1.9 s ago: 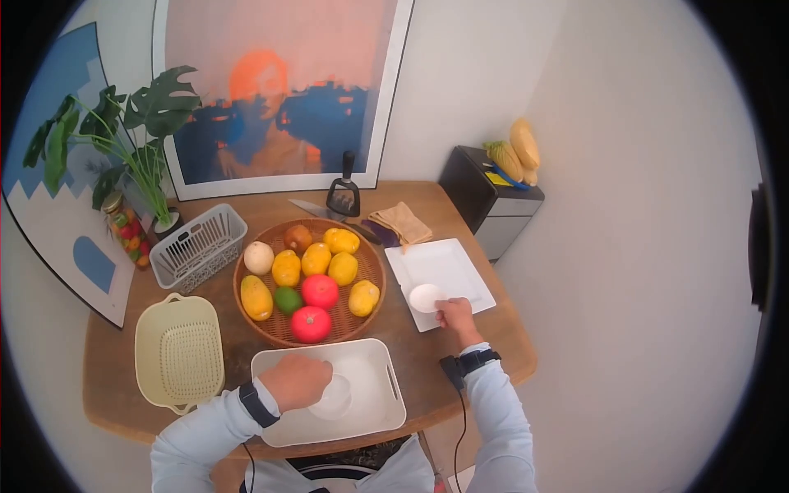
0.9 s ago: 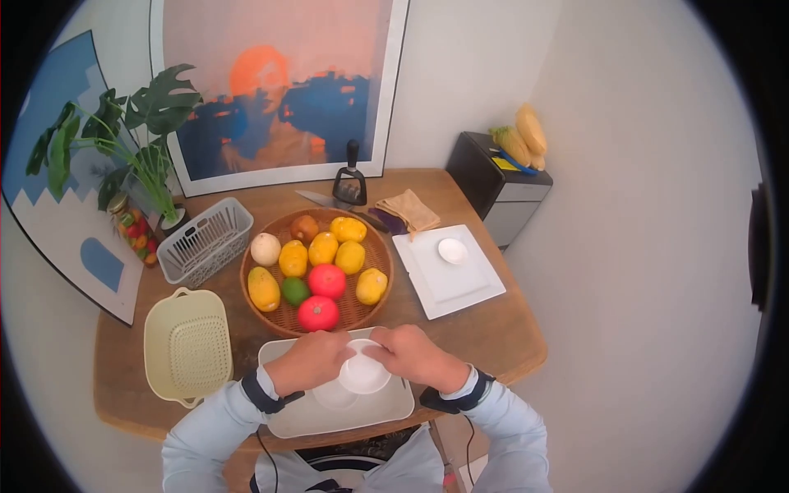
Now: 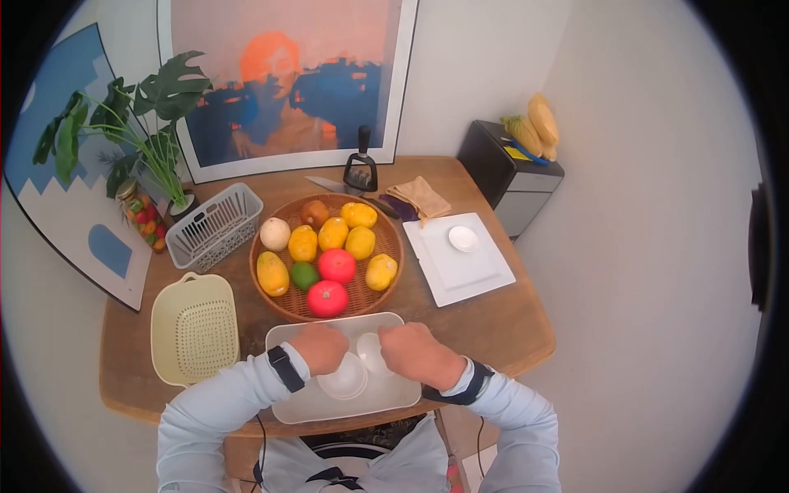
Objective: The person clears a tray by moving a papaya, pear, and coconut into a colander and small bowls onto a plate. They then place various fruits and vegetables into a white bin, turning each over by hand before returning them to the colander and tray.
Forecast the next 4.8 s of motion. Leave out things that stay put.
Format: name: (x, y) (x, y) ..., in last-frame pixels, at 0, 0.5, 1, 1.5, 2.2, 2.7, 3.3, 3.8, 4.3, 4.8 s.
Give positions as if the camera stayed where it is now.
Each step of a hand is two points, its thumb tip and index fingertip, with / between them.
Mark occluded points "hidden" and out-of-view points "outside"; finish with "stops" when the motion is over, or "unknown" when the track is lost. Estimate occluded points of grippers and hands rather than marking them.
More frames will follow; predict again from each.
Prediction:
small white bowl: (462, 238) (462, 238) (462, 238) (464, 236) (437, 239) stops
small white bowl: (374, 352) (382, 319) (490, 269) hidden hidden hidden (484, 260) stops
small white bowl: (343, 377) (343, 377) (343, 377) (343, 377) (343, 377) (343, 377) (345, 377) (445, 270) (453, 271) (453, 271)
left hand: (331, 355)/(329, 352) (366, 331)/(353, 333) (361, 357)/(348, 352) (364, 361)/(350, 354) (354, 357)/(341, 349) (336, 378)/(328, 363) (338, 357)/(342, 355) (345, 344)/(336, 347) (348, 353)/(339, 354) (337, 380)/(327, 367)
right hand: (389, 347)/(390, 346) (399, 313)/(409, 313) (494, 274)/(496, 283) (464, 252)/(479, 234) (469, 264)/(483, 247) (451, 258)/(463, 246) (362, 365)/(368, 351) (456, 275)/(461, 273) (474, 276)/(481, 277) (423, 279)/(425, 279)

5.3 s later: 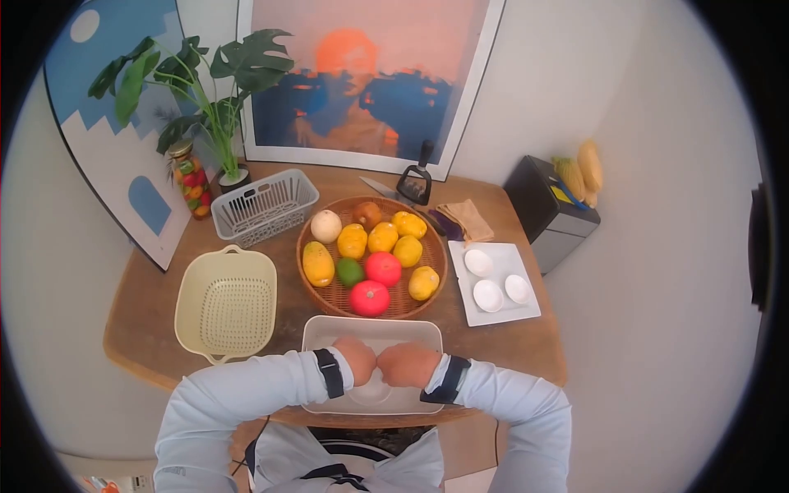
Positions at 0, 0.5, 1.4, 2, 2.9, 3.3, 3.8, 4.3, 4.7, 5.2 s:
small white bowl: (370, 387) (368, 391) (477, 333) (452, 338) (458, 335) stops
red round fruit: (369, 298) (369, 298) (369, 298) (369, 298) (367, 300) (367, 256) (338, 264) (247, 308) (199, 320) (199, 320)
red round fruit: (382, 269) (382, 269) (382, 269) (382, 269) (382, 269) (381, 265) (379, 261) (377, 256) (371, 265) (245, 284)
left hand: (361, 371)/(359, 370) (366, 369)/(368, 368) (383, 352)/(371, 340) (372, 327)/(359, 317) (372, 309)/(374, 290) (360, 261)/(367, 235) (345, 263)/(352, 247) (254, 301)/(252, 287) (238, 308)/(235, 297) (237, 311)/(229, 260)
right hand: (386, 380)/(390, 372) (371, 385)/(373, 377) (486, 331)/(490, 336) (466, 328)/(479, 334) (363, 280)/(370, 287) (379, 234)/(367, 253) (344, 277)/(348, 244) (374, 275)/(383, 252) (370, 284)/(372, 258) (227, 291)/(242, 276)

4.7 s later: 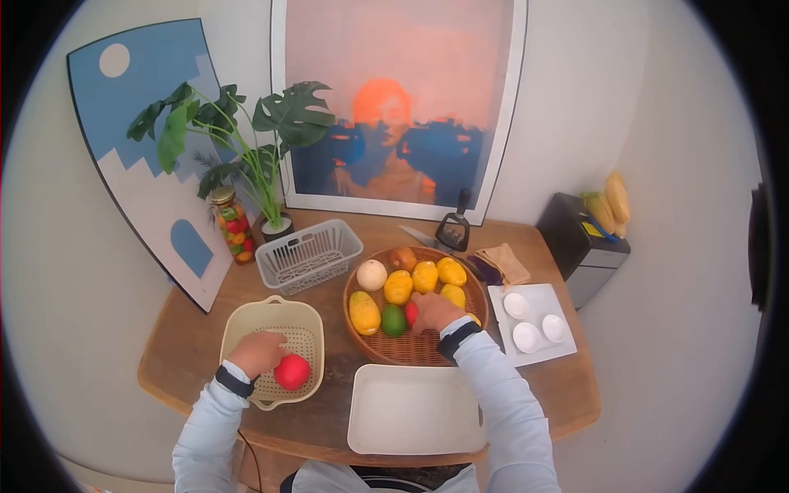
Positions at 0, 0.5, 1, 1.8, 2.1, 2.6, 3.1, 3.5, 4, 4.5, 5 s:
red round fruit: (415, 313) (295, 333) (273, 334) (258, 333) stops
long yellow papaya: (364, 312) (364, 312) (358, 313) (364, 302) (348, 302) (256, 338) (240, 347) (243, 360) (251, 358) (279, 372) (271, 377)
golden yellow fruit: (398, 287) (398, 287) (398, 287) (398, 287) (398, 287) (394, 286) (386, 288) (375, 334) (353, 358) (343, 361) (310, 365)
left hand: (287, 355)/(284, 344) (289, 360)/(281, 311) (272, 346)/(267, 324) (360, 288)/(354, 283) (351, 285)/(357, 280) (255, 325)/(259, 307) (240, 338)/(239, 316) (228, 346)/(245, 334) (233, 347)/(248, 331) (280, 373)/(271, 352) (313, 372)/(294, 338)
right hand: (415, 332)/(417, 306) (281, 342)/(294, 327) (357, 310)/(367, 304) (359, 306)/(367, 291) (359, 318)/(358, 299) (386, 303)/(389, 274) (385, 292)/(380, 268) (404, 338)/(358, 312) (371, 361)/(336, 338) (358, 373)/(328, 340) (326, 402)/(319, 353)

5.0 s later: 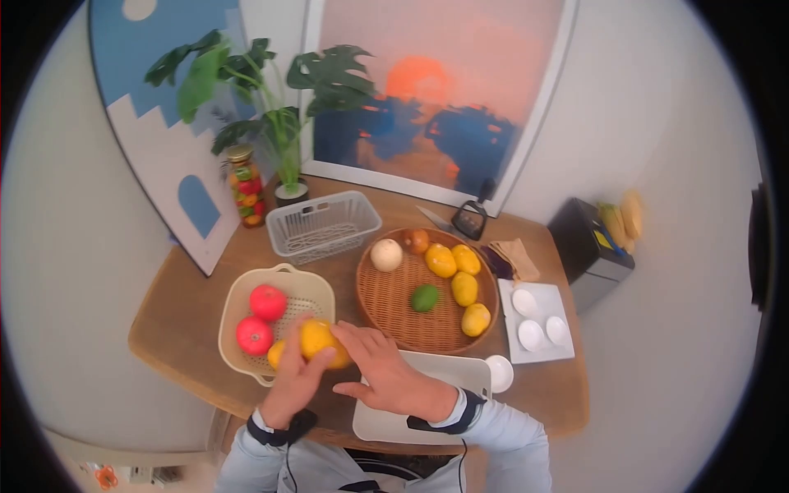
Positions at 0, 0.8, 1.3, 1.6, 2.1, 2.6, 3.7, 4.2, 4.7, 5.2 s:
long yellow papaya: (281, 355) (308, 350) (308, 351) (310, 351) (305, 350) (292, 354) stops
golden yellow fruit: (322, 343) (304, 311) stops
yellow pear: (476, 319) (472, 319) (471, 320) (453, 330) (449, 328) (395, 343) (383, 346) (384, 348) (385, 346) (359, 343)
left hand: (328, 352)/(310, 313) (313, 357)/(306, 329) (317, 360)/(308, 340) (329, 362)/(321, 342) (319, 362)/(310, 343) (395, 370)/(387, 324) (388, 374)/(373, 324) (386, 373)/(376, 323) (383, 368)/(375, 317) (371, 365)/(351, 320)
right hand: (341, 385)/(339, 333) (458, 338)/(474, 305) (475, 315)/(481, 303) (461, 333)/(465, 311) (446, 340)/(438, 310) (397, 362)/(392, 309) (396, 351)/(384, 310) (399, 337)/(387, 313) (392, 356)/(383, 321) (385, 357)/(384, 329)

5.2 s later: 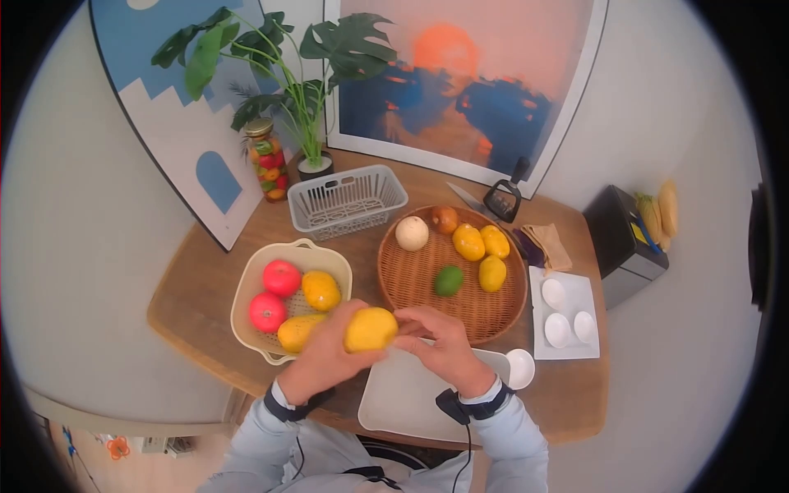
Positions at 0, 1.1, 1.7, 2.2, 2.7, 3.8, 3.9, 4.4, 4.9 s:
yellow pear: (370, 329) (294, 301) (295, 300) (291, 300) (276, 303) stops
greenish yellow fruit: (492, 274) (493, 272) (488, 276) (443, 311) (391, 315) (380, 315) (374, 307) (300, 264) (294, 265)
left hand: (381, 354)/(363, 303) (291, 308)/(288, 277) (290, 306)/(290, 277) (290, 300)/(288, 270) (385, 329)/(385, 288) (395, 322)/(389, 294) (389, 320)/(378, 286) (300, 284)/(295, 246) (350, 280)/(346, 253)
right hand: (397, 346)/(398, 316) (487, 281)/(500, 262) (483, 291)/(490, 263) (446, 326)/(434, 284) (389, 350)/(389, 285) (390, 330)/(392, 295) (397, 325)/(395, 304) (389, 337)/(386, 325) (453, 300)/(453, 281)

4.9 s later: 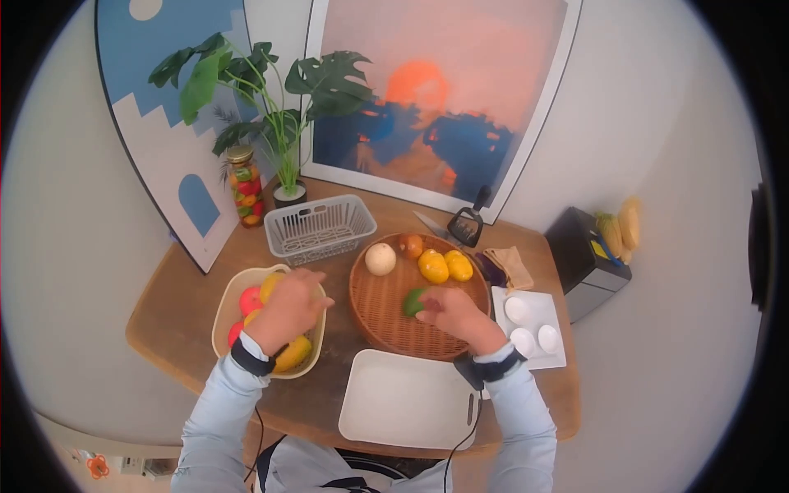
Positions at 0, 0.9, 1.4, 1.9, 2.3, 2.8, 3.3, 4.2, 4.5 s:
green lime: (415, 302) (357, 300) (338, 314) (309, 290) hidden hidden hidden (303, 329) (303, 329)
round cream coconut: (380, 259) (380, 259) (380, 259) (380, 259) (380, 259) (376, 258) (365, 260) (375, 311) (371, 315)
left hand: (327, 301)/(323, 276) (351, 276)/(370, 293) (331, 294)/(348, 310) (311, 304)/(306, 288) (318, 317)/(311, 306) (330, 324)/(324, 306) (332, 305)/(323, 284) (366, 300)/(374, 289) (357, 294)/(373, 292)
right hand: (421, 317)/(420, 301) (366, 282)/(357, 292) (346, 319)/(346, 298) (348, 326)/(346, 323) (376, 312)/(377, 308) (377, 269)/(371, 246) (360, 272)/(362, 246) (395, 282)/(381, 304) (389, 286)/(377, 302)

